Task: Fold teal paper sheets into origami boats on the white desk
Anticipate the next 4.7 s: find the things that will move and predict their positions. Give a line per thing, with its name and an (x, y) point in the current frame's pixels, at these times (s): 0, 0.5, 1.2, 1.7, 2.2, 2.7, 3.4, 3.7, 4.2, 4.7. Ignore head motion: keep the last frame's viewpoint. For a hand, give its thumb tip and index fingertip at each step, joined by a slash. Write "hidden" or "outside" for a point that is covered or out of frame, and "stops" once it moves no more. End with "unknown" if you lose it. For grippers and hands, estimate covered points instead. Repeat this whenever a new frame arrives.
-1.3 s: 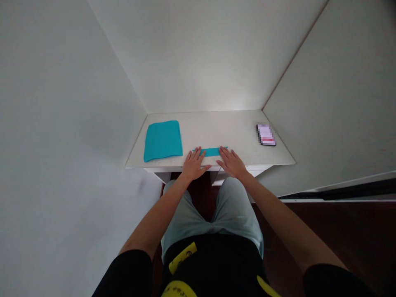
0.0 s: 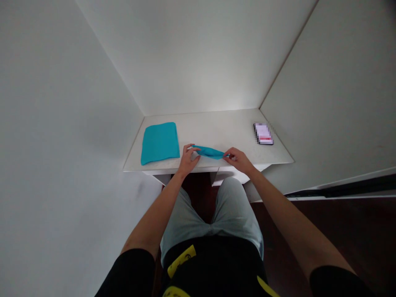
folded teal paper boat: (210, 152) (250, 133) stops
teal paper sheet: (161, 142) (161, 142) (161, 142) (159, 136) (180, 128) (212, 143) (212, 158) (208, 159) (210, 159) (209, 153)
left hand: (198, 156)/(199, 150) (200, 157)/(197, 147) (172, 159)/(170, 148) (156, 143)/(158, 141) (171, 112)/(174, 111) (196, 123)/(184, 109) (198, 155)/(196, 147) (193, 153)/(197, 150) (202, 157)/(205, 153) (209, 161)/(206, 148)
right hand: (223, 157)/(223, 156) (258, 138)/(257, 141) (221, 152)/(222, 151) (221, 152)/(224, 150) (222, 146)/(233, 125) (225, 139)/(225, 141) (230, 148)/(226, 150) (225, 149)/(223, 148) (223, 149)/(223, 145) (205, 154)/(205, 145)

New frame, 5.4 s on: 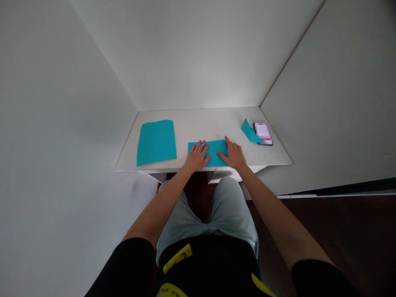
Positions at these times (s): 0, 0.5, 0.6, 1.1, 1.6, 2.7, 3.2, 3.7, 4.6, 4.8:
teal paper sheet: (211, 153) (208, 153) (207, 153) (209, 154) (206, 156) (207, 155) (205, 158) (204, 158) (210, 157) (208, 153)
left hand: (210, 156)/(209, 144) (214, 162)/(210, 144) (213, 162)/(211, 145) (215, 161)/(211, 145) (206, 153)/(204, 144) (213, 166)/(211, 153) (213, 172)/(209, 158) (200, 171)/(199, 161) (203, 164)/(208, 157) (210, 171)/(210, 159)
right hand: (218, 151)/(225, 136) (217, 159)/(211, 155) (213, 158)/(209, 152) (219, 168)/(219, 154) (211, 159)/(208, 151) (212, 158)/(209, 150) (206, 155)/(203, 146) (205, 157)/(204, 145) (220, 154)/(219, 145) (209, 165)/(206, 154)

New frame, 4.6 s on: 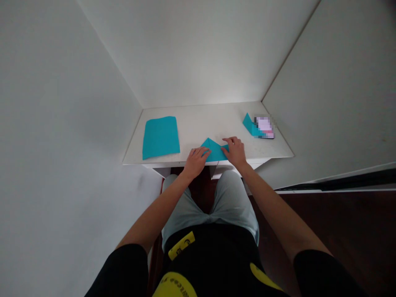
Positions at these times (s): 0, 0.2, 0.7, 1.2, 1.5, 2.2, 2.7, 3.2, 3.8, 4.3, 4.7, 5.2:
left hand: (206, 157)/(210, 151) (212, 164)/(212, 153) (197, 163)/(198, 152) (196, 147)/(190, 152) (198, 144)/(198, 145) (204, 160)/(206, 148) (205, 159)/(206, 147) (206, 158)/(204, 147) (197, 149)/(199, 143) (214, 163)/(212, 153) (210, 163)/(213, 156) (211, 166)/(214, 157)
right hand: (222, 148)/(221, 140) (211, 158)/(208, 148) (223, 161)/(222, 150) (226, 145)/(227, 146) (228, 140)/(225, 138) (208, 155)/(207, 145) (226, 153)/(226, 141) (225, 154)/(228, 142) (225, 154)/(221, 149) (224, 160)/(223, 151) (226, 154)/(225, 154) (225, 149)/(227, 146)

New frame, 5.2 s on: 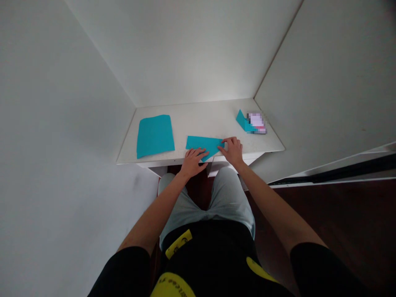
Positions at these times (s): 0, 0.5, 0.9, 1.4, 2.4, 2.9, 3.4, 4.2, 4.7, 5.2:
left hand: (206, 163)/(209, 153) (204, 163)/(208, 153) (191, 158)/(196, 153) (193, 149)/(193, 147) (194, 149)/(189, 142) (193, 149)/(196, 147) (195, 159)/(198, 150) (191, 147)/(190, 148) (192, 151)/(194, 148) (194, 158)/(195, 147)
right hand: (219, 145)/(222, 143) (223, 142)/(224, 140) (222, 140)/(223, 141) (223, 140)/(223, 141) (220, 144)/(221, 133) (223, 143)/(220, 143) (211, 150)/(206, 144) (218, 148)/(219, 149) (219, 144)/(216, 144) (209, 155)/(212, 141)

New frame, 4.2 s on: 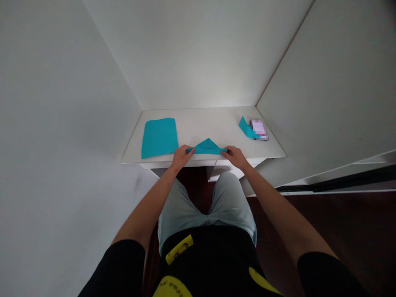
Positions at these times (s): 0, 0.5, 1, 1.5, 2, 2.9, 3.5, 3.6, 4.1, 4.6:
left hand: (194, 150)/(193, 151) (196, 154)/(198, 151) (197, 162)/(198, 150) (201, 156)/(202, 149) (201, 156)/(204, 147) (199, 160)/(199, 157) (197, 156)/(199, 156) (199, 156)/(201, 156) (204, 156)/(204, 155) (201, 154)/(197, 138)
right hand: (221, 152)/(222, 153) (222, 149)/(219, 148) (212, 159)/(215, 145) (206, 153)/(207, 143) (213, 154)/(213, 143) (214, 154)/(215, 148) (214, 150)/(218, 142) (215, 148)/(224, 136) (215, 145)/(214, 142) (216, 145)/(210, 138)

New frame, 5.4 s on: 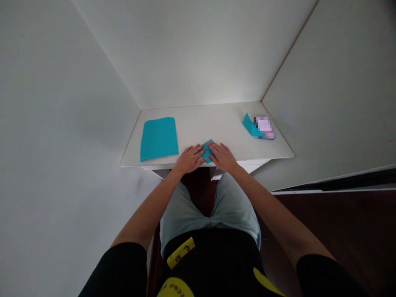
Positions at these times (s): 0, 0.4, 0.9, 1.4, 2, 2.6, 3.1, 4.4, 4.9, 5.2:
teal paper sheet: (207, 151) (212, 152) (209, 154) (210, 152) (210, 153) (209, 153) (212, 152) (214, 150) (212, 141) (216, 147)
left hand: (204, 160)/(208, 150) (205, 163)/(207, 151) (201, 157)/(204, 153) (200, 151)/(202, 145) (200, 154)/(207, 150) (203, 155)/(203, 156) (201, 152)/(203, 150) (207, 155)/(206, 156) (207, 145)/(206, 148) (210, 151)/(209, 152)
right hand: (209, 155)/(206, 144) (218, 161)/(217, 146) (217, 159)/(214, 153) (219, 149)/(219, 145) (217, 159)/(215, 146) (220, 154)/(220, 154) (221, 149)/(217, 147) (220, 161)/(223, 143) (213, 147)/(212, 147) (212, 148)/(212, 148)

